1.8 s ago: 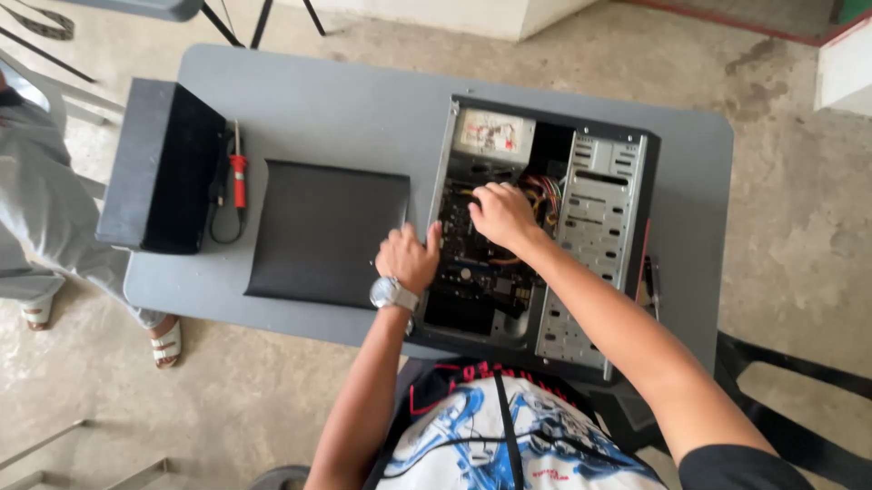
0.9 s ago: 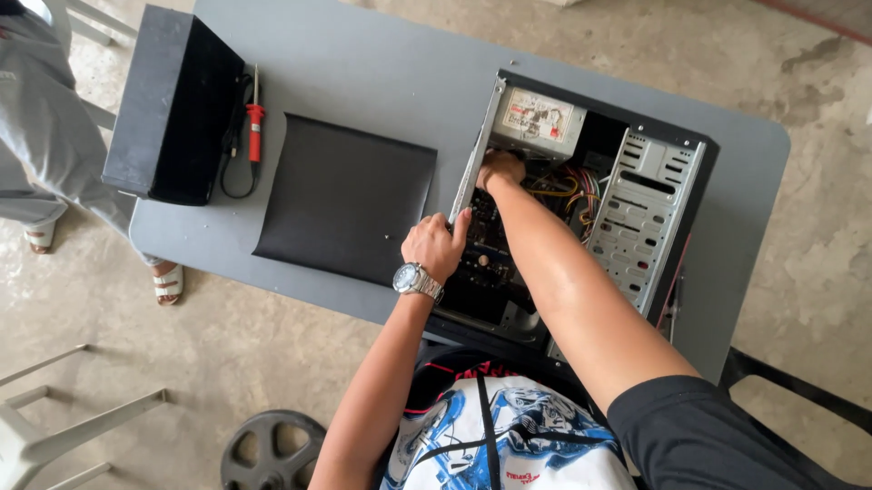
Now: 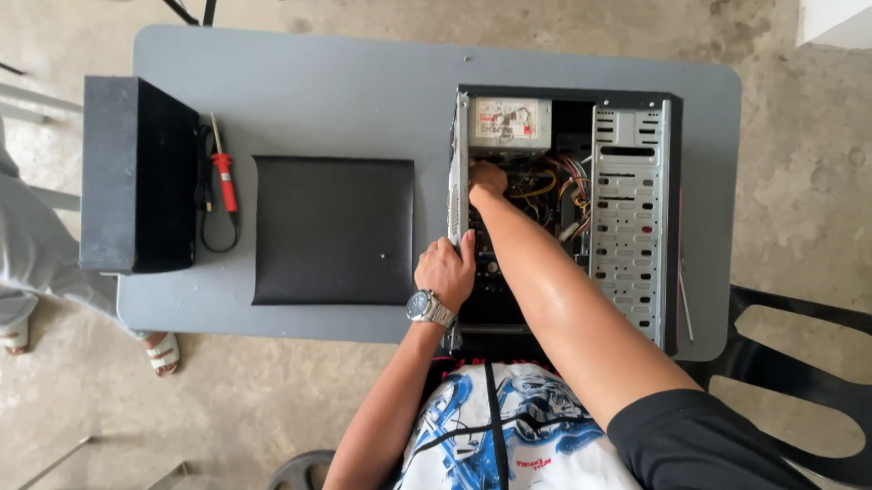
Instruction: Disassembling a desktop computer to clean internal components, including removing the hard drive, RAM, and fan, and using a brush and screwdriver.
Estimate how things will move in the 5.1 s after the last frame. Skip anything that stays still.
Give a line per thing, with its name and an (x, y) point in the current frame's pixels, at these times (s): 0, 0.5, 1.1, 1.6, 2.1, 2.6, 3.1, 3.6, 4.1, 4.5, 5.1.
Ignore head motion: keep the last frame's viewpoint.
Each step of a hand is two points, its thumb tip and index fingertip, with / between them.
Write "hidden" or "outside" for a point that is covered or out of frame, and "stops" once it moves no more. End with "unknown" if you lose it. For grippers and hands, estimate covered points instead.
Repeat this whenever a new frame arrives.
yellow CPU power cable with white plug: (531, 192) (541, 184) (563, 109) (536, 111) stops
left hand: (473, 235)/(451, 255) (474, 235)/(453, 258) (471, 235)/(452, 265) (476, 235)/(457, 257) (510, 243)/(508, 238) (534, 210)/(545, 200) (539, 202)/(538, 200) (540, 197)/(535, 201) (545, 221)/(540, 196) (545, 218)/(552, 198) (552, 239)/(551, 194)
right hand: (471, 173)/(472, 181) (477, 168)/(475, 172) (584, 71)/(594, 45) (553, 240)/(558, 246) (550, 222)/(556, 229) (553, 222)/(560, 224) (557, 229)/(563, 229) (549, 231)/(560, 230) (541, 235)/(551, 229) (536, 239)/(543, 230) (536, 242)/(540, 227)

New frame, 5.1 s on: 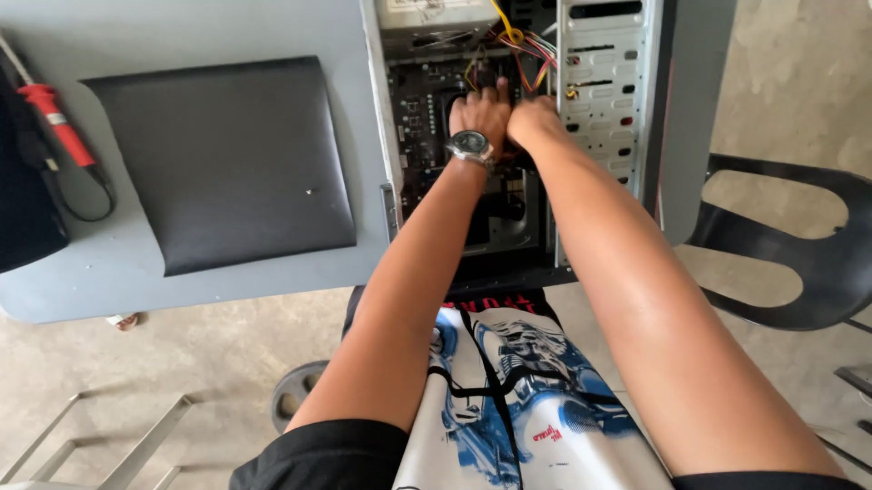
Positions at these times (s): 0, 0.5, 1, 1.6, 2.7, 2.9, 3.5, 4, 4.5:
multicolored power cable bundle: (537, 60) (534, 77) outside outside stops
left hand: (508, 145)/(503, 86) (469, 163)/(478, 102) (346, 242)/(345, 234) (333, 273)/(333, 254) (368, 247)/(363, 245) (384, 247)/(381, 240) (387, 237)/(383, 219) (467, 228)/(466, 211) (444, 219)/(452, 200)
right hand: (485, 162)/(490, 138) (474, 151)/(476, 126) outside outside (465, 221)/(470, 208) (464, 224)/(466, 212) (600, 187)/(623, 161) stops

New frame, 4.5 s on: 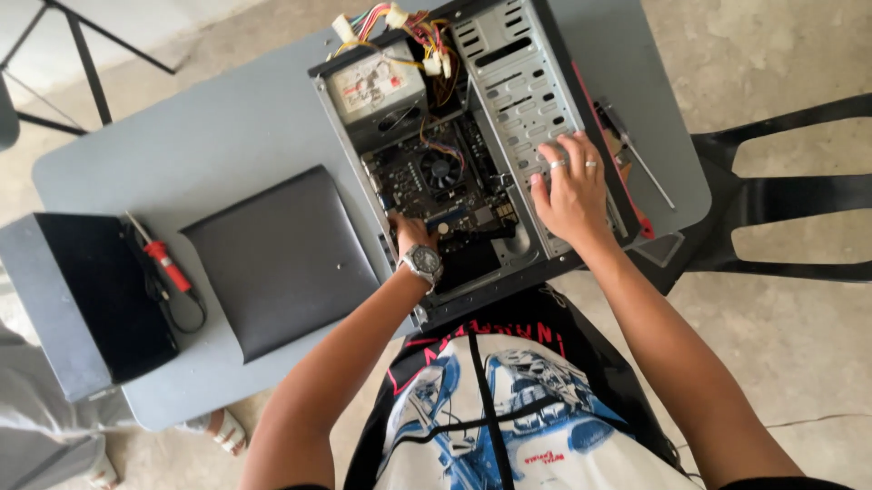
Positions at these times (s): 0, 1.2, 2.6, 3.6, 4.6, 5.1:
silver coin cell battery: (443, 227) hidden hidden (343, 251) (297, 160) (297, 160)
left hand: (432, 251)/(438, 236) (427, 240)/(441, 232) (463, 228)/(457, 229) (342, 254)/(340, 254) (303, 178)/(294, 177) (397, 286)/(389, 279)
right hand: (535, 177)/(541, 150) (540, 174)/(547, 149) (538, 180)/(542, 154) (538, 186)/(539, 159) (523, 179)/(527, 156) (519, 182)/(522, 161)

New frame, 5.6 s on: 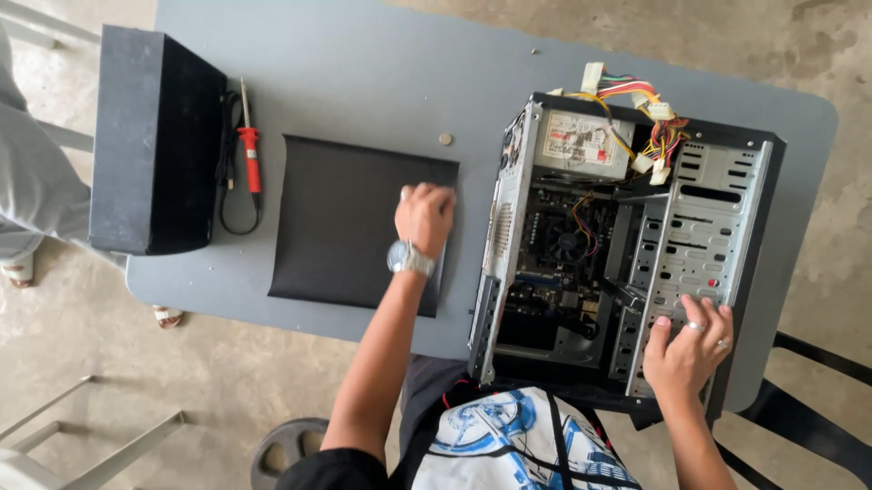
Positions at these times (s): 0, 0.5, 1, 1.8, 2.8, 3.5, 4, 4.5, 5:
left hand: (448, 200)/(451, 205) (444, 141)/(450, 140) (455, 185)/(449, 171) (507, 333)/(490, 271) (574, 228)/(553, 214) (590, 207)/(586, 201) (581, 209)/(575, 213) (587, 207)/(566, 202) (590, 205)/(574, 204)
right hand: (667, 318)/(684, 302) (672, 318)/(688, 301) (663, 318)/(685, 299) (662, 330)/(687, 310) (668, 333)/(703, 314) (681, 339)/(724, 320) (592, 275)/(600, 259) (554, 238)/(584, 211) (557, 233)/(572, 219)

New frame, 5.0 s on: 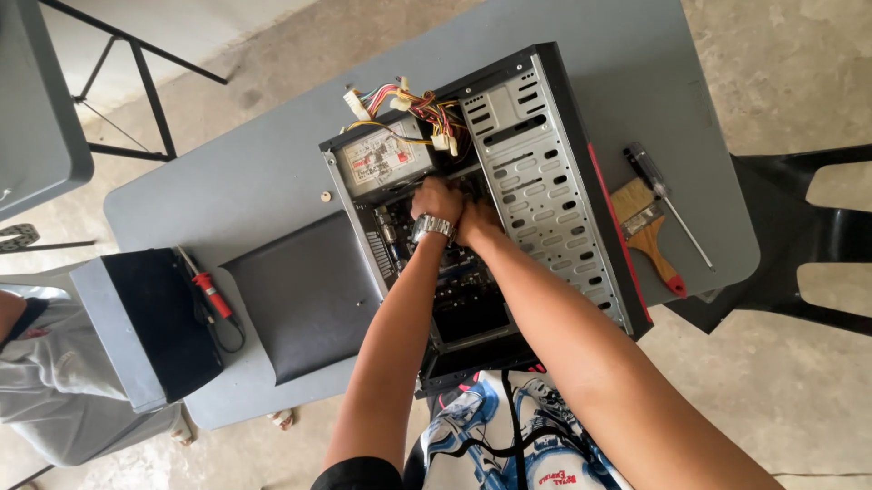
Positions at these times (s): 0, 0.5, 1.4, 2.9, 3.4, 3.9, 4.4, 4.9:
left hand: (453, 188)/(445, 193) (457, 192)/(453, 194) (452, 191)/(450, 197) (444, 273)/(447, 274) (473, 292)/(472, 276) (473, 306)/(473, 299) (445, 203)/(434, 217) (453, 205)/(442, 208)
right hand: (452, 222)/(464, 200) (448, 223)/(460, 201) (444, 224)/(458, 202) (459, 225)/(477, 196) (455, 229)/(471, 196) (497, 315)/(489, 297) (463, 311)/(461, 299) (467, 311)/(463, 266)

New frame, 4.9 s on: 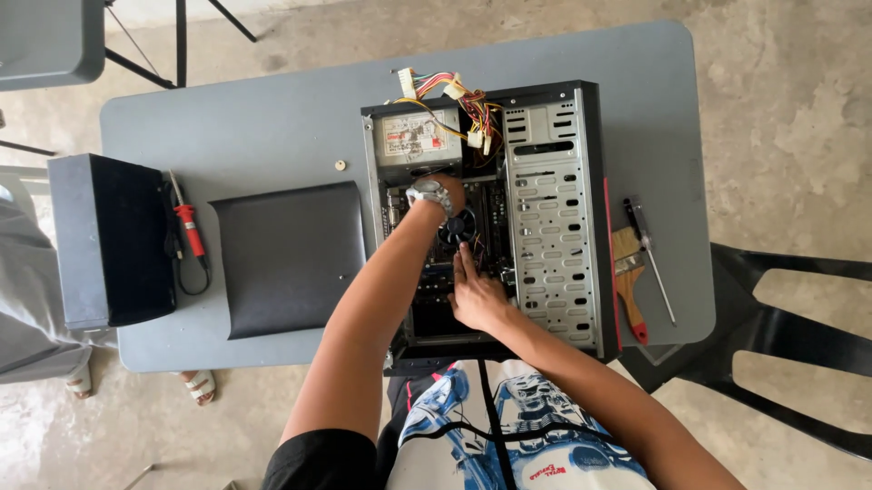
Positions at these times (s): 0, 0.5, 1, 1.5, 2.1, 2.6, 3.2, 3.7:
black CPU fan with heatsink: (458, 226) (457, 227) (459, 228) (458, 230) (458, 223) (455, 218) (443, 190) (408, 210)
left hand: (459, 202)/(446, 203) (475, 212)/(454, 197) (464, 197)/(451, 201) (466, 201)/(457, 201) (467, 194)/(451, 200) (477, 204)/(446, 199) (477, 203)/(442, 191) (431, 220)/(401, 183)
right hand: (449, 299)/(456, 257) (450, 305)/(451, 273) (435, 292)/(445, 256) (441, 285)/(454, 255) (440, 279)/(453, 250) (436, 270)/(447, 245) (435, 282)/(448, 254) (453, 322)/(442, 306)

